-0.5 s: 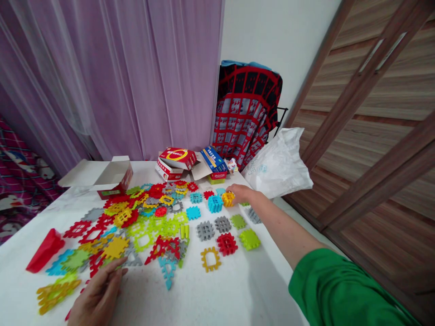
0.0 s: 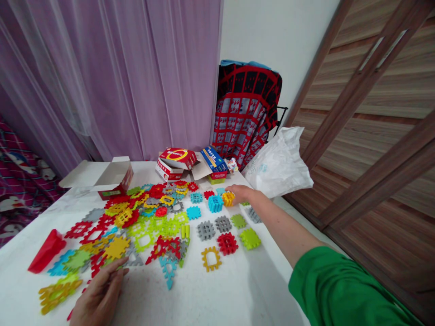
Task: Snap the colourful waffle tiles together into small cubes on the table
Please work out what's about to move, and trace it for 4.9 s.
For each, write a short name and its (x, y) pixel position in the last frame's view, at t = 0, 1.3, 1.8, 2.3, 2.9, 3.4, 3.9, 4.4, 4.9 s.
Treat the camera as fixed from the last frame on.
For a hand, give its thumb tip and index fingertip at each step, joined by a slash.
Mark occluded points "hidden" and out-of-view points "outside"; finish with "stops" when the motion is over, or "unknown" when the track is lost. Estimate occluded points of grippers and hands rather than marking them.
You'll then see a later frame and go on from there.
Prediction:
heap of colourful waffle tiles: (128, 230) (128, 230) (128, 230) (132, 234) (135, 240) (152, 235) (141, 239) (138, 242) (132, 249)
left hand: (124, 274)/(125, 262) (123, 272)/(127, 260) (67, 252)/(76, 239) (106, 210)/(104, 206) (112, 218)/(108, 224) (157, 192)/(157, 188) (142, 199)/(142, 205) (141, 208)/(139, 203) (141, 221)/(144, 214)
right hand: (234, 205)/(224, 191) (223, 200)/(215, 195) (175, 212)/(168, 207) (133, 197)/(138, 189) (146, 201)/(151, 199) (171, 189)/(179, 187) (151, 207)/(158, 201) (150, 193)/(155, 188) (154, 199)/(156, 204)

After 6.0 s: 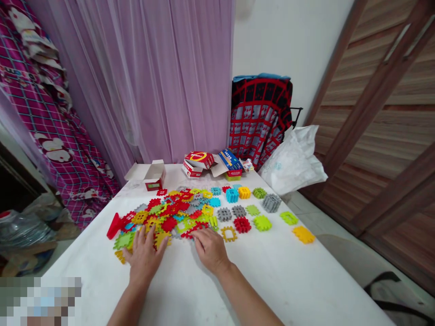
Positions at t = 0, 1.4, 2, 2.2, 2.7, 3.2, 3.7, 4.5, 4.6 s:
solid red waffle tile: hidden (170, 226) (185, 228) (198, 231) (202, 236) (282, 226) (282, 227) hidden hidden
left hand: (163, 235)/(154, 226) (174, 229)/(172, 224) (182, 222)/(182, 223) (193, 226)/(190, 229) (199, 231)/(196, 231) (203, 234)/(201, 235) stops
right hand: (196, 237)/(189, 235) (210, 244)/(202, 244) (209, 242)/(202, 237) (205, 244)/(207, 225) (203, 246)/(205, 230) (280, 231)/(289, 231) (282, 233)/(289, 232) (262, 227)/(267, 218) (263, 227)/(268, 221)

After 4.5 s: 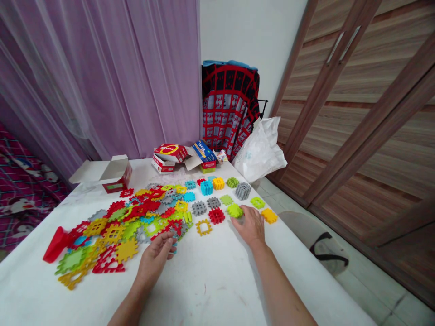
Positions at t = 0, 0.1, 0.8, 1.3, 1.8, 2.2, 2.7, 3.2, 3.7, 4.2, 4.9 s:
left hand: (174, 238)/(173, 237) (175, 238)/(174, 237) (174, 239)/(173, 237) (174, 240)/(173, 237) (174, 239)/(173, 237) (174, 239)/(173, 237) (175, 239)/(174, 237) (176, 239)/(174, 237) (176, 238)/(174, 237) (175, 240)/(174, 237) (149, 214)/(152, 206)
right hand: (235, 216)/(239, 207) (235, 216)/(240, 209) (236, 216)/(240, 212) (237, 214)/(240, 212) (234, 217)/(242, 208) (234, 216)/(241, 206) (232, 215)/(239, 205) (255, 217)/(256, 216) (250, 217)/(251, 216) (251, 220)/(248, 217) (243, 219)/(241, 216)

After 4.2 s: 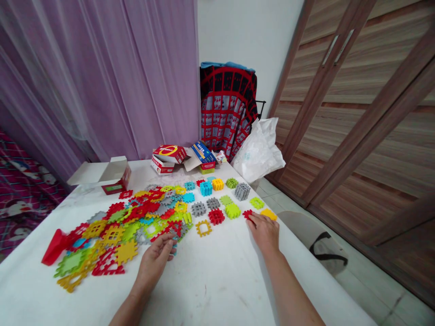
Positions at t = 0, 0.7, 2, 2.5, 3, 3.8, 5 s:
solid red waffle tile: hidden hidden (209, 221) (252, 213) (251, 215) (252, 215) (250, 218)
left hand: (176, 240)/(174, 238) (150, 215)/(153, 207) (204, 226)/(203, 227) (181, 236)/(180, 236) (177, 236)/(176, 235) (177, 238)/(176, 236) (158, 233)/(159, 232)
right hand: (251, 220)/(249, 217) (244, 219)/(241, 216) (212, 230)/(216, 218) (253, 220)/(260, 218) (253, 221)/(260, 218) (254, 223)/(261, 219) (247, 219)/(245, 215)

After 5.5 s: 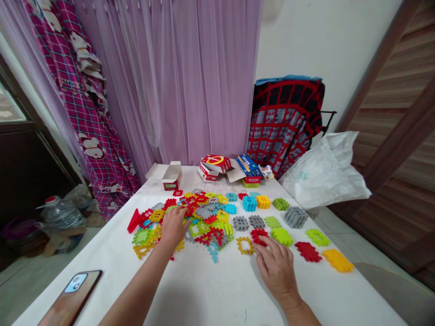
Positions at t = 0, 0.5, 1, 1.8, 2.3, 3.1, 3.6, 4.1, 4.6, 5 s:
red window-pattern waffle tile: (188, 212) (197, 219) (238, 250) (235, 252) (231, 261) (233, 264) (237, 263) (265, 233) (261, 233) (261, 233)
left hand: (188, 218)/(188, 210) (191, 218)/(192, 216) (227, 254)/(231, 248) (232, 250)/(228, 258) (229, 247)/(225, 256) (232, 256)/(229, 264) (235, 258)/(234, 266) (231, 254)/(232, 258) (232, 255)/(233, 259) (232, 257)/(233, 259)
right hand: (260, 252)/(253, 245) (258, 253)/(251, 246) (244, 246)/(242, 242) (243, 247)/(240, 239) (234, 273)/(235, 255) (237, 276)/(232, 253) (242, 275)/(238, 254) (270, 244)/(266, 226) (265, 246)/(261, 228) (265, 246)/(261, 227)

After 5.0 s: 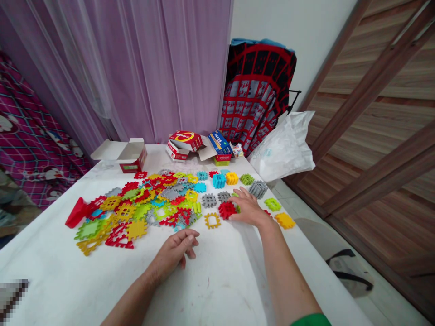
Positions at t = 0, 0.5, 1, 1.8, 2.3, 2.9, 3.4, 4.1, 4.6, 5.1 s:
solid red waffle tile: hidden hidden hidden hidden hidden (147, 194) (164, 192) (228, 213) (266, 214) (264, 215)
left hand: (197, 236)/(199, 237) (197, 237)/(198, 237) (197, 237)/(198, 237) (193, 235)/(196, 235) (149, 211)/(152, 209) (143, 197)/(143, 199) (159, 191)/(158, 197) (205, 226)/(202, 226) (181, 237)/(181, 236) (180, 236)/(180, 235)
right hand: (230, 219)/(227, 203) (230, 219)/(227, 203) (230, 220)/(226, 201) (241, 197)/(236, 197) (222, 206)/(217, 207) (229, 205)/(222, 205) (223, 208)/(216, 205) (234, 224)/(227, 207) (272, 220)/(264, 208) (271, 222)/(264, 214)

